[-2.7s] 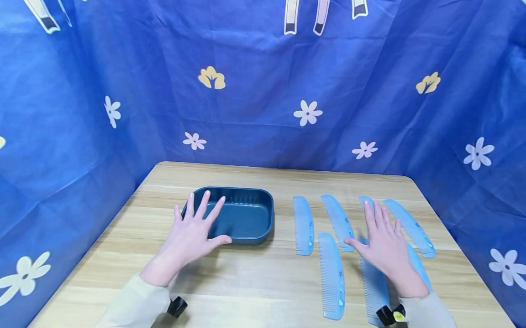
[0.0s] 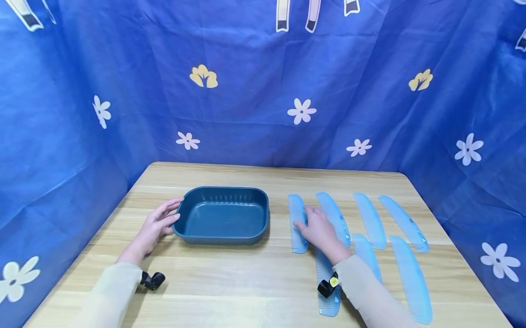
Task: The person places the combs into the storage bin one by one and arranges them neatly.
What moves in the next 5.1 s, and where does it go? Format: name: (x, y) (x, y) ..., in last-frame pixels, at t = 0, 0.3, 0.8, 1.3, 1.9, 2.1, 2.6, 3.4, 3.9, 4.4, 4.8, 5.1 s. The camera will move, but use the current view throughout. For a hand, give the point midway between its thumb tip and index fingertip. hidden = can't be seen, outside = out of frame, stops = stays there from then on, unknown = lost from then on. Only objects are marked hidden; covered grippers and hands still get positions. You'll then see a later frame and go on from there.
light blue plastic comb: (298, 221) (298, 221) (299, 222) (296, 221) (293, 221) (293, 219) (288, 213) (273, 205) (257, 203) (243, 201) (231, 206) (225, 211)
right hand: (286, 214) (283, 215) (279, 217) (280, 214) (280, 209) (280, 207) (275, 201) (260, 193) (242, 189) (224, 190) (213, 196) (206, 204)

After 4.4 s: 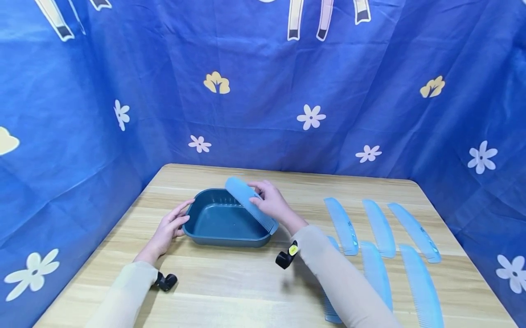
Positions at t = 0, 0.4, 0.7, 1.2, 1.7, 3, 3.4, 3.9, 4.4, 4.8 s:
light blue plastic comb: (251, 203) (240, 207) (235, 212) (232, 222) (229, 231) stops
right hand: (234, 192) (223, 197) (216, 204) (214, 216) (211, 225) (232, 205) (247, 201) (266, 197) (287, 193) (301, 199)

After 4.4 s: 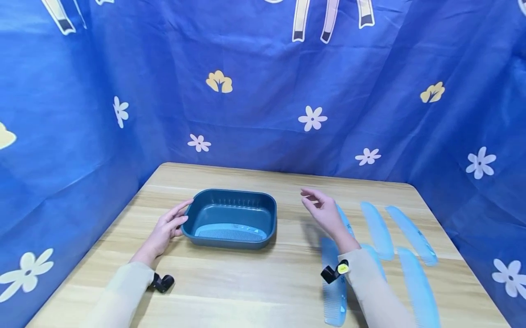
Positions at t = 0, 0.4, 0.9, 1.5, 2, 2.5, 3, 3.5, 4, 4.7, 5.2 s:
light blue plastic comb: (332, 278) (332, 278) (332, 278) (332, 278) (332, 278) (336, 275) (338, 276) (335, 281) (334, 277) (326, 254) (319, 238)
right hand: (288, 194) (302, 200) (310, 220) (318, 249) (319, 265) (315, 268) (319, 265) (313, 264) (307, 256) (302, 239) (295, 227)

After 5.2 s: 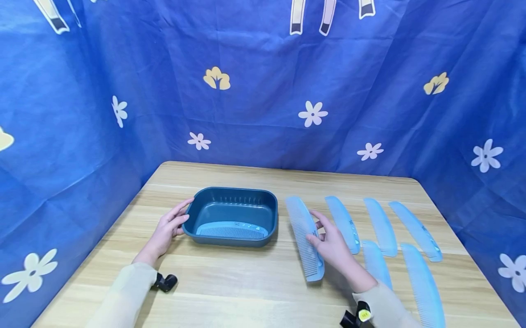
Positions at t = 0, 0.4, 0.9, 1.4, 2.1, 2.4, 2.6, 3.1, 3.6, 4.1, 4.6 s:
light blue plastic comb: (306, 238) (301, 222) (288, 208) (283, 201) (275, 190) (267, 186) (261, 186) (248, 188) (242, 200) (240, 212) (238, 215)
right hand: (295, 224) (290, 210) (277, 198) (271, 190) (262, 179) (254, 176) (249, 175) (232, 180) (224, 194) (224, 205) (229, 200)

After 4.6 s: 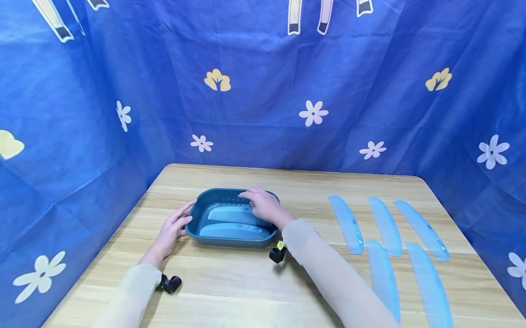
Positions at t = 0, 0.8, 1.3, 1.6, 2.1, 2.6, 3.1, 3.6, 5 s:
right hand: (231, 200) (241, 189) (254, 184) (261, 185) (269, 188) (280, 191) (293, 196) (312, 200) (332, 215)

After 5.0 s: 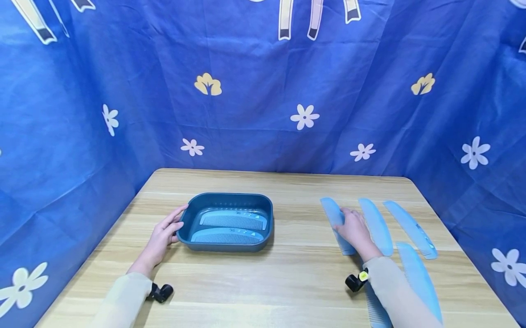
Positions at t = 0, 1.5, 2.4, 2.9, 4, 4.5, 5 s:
light blue plastic comb: (338, 224) (332, 223) (323, 216) (313, 214) (287, 211) (274, 209) (263, 198)
right hand: (324, 217) (321, 213) (312, 205) (302, 202) (273, 200) (258, 197) (249, 187)

